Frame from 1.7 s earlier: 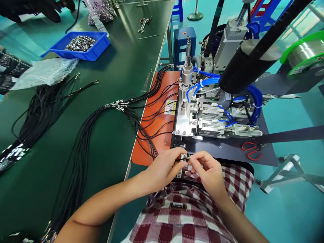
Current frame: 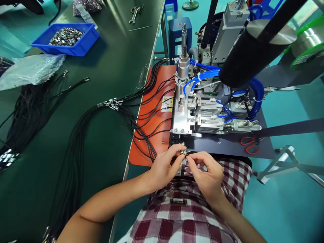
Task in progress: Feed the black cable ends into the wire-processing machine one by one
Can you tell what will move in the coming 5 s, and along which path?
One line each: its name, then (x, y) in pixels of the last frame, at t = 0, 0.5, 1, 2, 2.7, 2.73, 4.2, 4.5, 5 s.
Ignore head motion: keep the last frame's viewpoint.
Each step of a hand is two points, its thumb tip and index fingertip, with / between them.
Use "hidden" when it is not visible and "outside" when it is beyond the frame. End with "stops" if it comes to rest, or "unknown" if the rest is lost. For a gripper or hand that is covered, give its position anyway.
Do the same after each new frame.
left hand: (182, 157)/(185, 149) (182, 158)/(186, 152) (183, 157)/(184, 148) (187, 154)/(183, 157) (189, 160)/(184, 162) (189, 159)/(183, 161) (185, 153)/(181, 157) (185, 158)/(183, 160) (180, 152)/(183, 151)
right hand: (189, 159)/(188, 160) (192, 158)/(193, 154) (188, 155)/(187, 157) (188, 158)/(188, 158) (187, 155)/(189, 160) (188, 155)/(189, 160) (186, 157)/(185, 160) (186, 159)/(188, 166) (190, 148)/(191, 155)

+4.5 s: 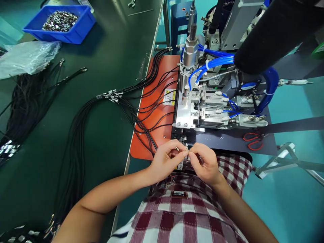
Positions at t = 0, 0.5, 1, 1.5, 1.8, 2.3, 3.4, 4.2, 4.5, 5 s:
black cable: (137, 137) (134, 137) (129, 137) stops
left hand: (189, 152)/(186, 155) (183, 146)/(186, 146) (177, 141)/(184, 138) (178, 141)/(183, 138) (178, 141)/(183, 138) (177, 141)/(183, 138) stops
right hand: (190, 153)/(191, 160) (194, 142)/(194, 150) (189, 137)/(189, 143) (189, 138)/(189, 143) (189, 138)/(189, 143) (189, 139)/(188, 143) (189, 140)/(188, 143) (189, 139)/(188, 143) (188, 139)/(189, 144) (192, 139)/(190, 142)

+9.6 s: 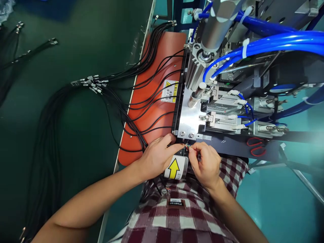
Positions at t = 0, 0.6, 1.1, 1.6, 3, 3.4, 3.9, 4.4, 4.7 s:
left hand: (175, 149)/(184, 146) (175, 149)/(184, 146) (175, 149)/(184, 146) (175, 149)/(184, 146) (177, 149)/(183, 146) (179, 150)/(182, 145) (177, 152)/(182, 145) (179, 153)/(185, 146) (174, 146)/(177, 145)
right hand: (191, 149)/(191, 151) (193, 147)/(192, 149) (190, 146)/(189, 146) (191, 146)/(190, 149) (192, 145)/(190, 150) stops

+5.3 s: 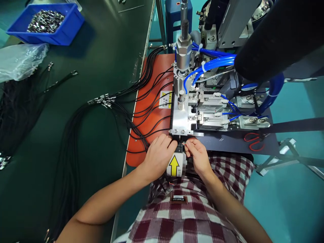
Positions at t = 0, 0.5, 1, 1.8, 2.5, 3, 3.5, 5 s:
black cable: (124, 148) (124, 148) (121, 148) (117, 137) (118, 143) stops
black cable: hidden hidden hidden hidden (138, 145) (144, 149) (144, 148) (142, 147)
left hand: (172, 146)/(174, 147) (177, 150)/(183, 145) (158, 158)/(164, 144) (156, 136)/(167, 130) (159, 161)/(161, 163) (180, 166)/(187, 163) (185, 160)/(185, 164) (183, 157)/(180, 161)
right hand: (187, 141)/(187, 145) (187, 141)/(187, 144) (194, 145)/(193, 149) (207, 150)/(205, 154) (192, 167)/(191, 161) (187, 166)/(186, 161) (200, 158)/(198, 157) (192, 156)/(192, 160)

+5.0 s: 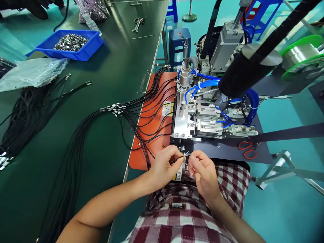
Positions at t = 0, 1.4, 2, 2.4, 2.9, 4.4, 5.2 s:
left hand: (183, 158)/(180, 162) (187, 152)/(182, 154) (185, 150)/(181, 153) (185, 152)/(182, 154) (186, 151)/(181, 154) (182, 154)/(180, 157) (184, 155)/(181, 156)
right hand: (191, 157)/(191, 161) (188, 155)/(188, 154) (189, 161)/(184, 153) (191, 162)/(187, 153) (187, 159)/(186, 159) (183, 158)/(183, 159) (183, 155)/(184, 158)

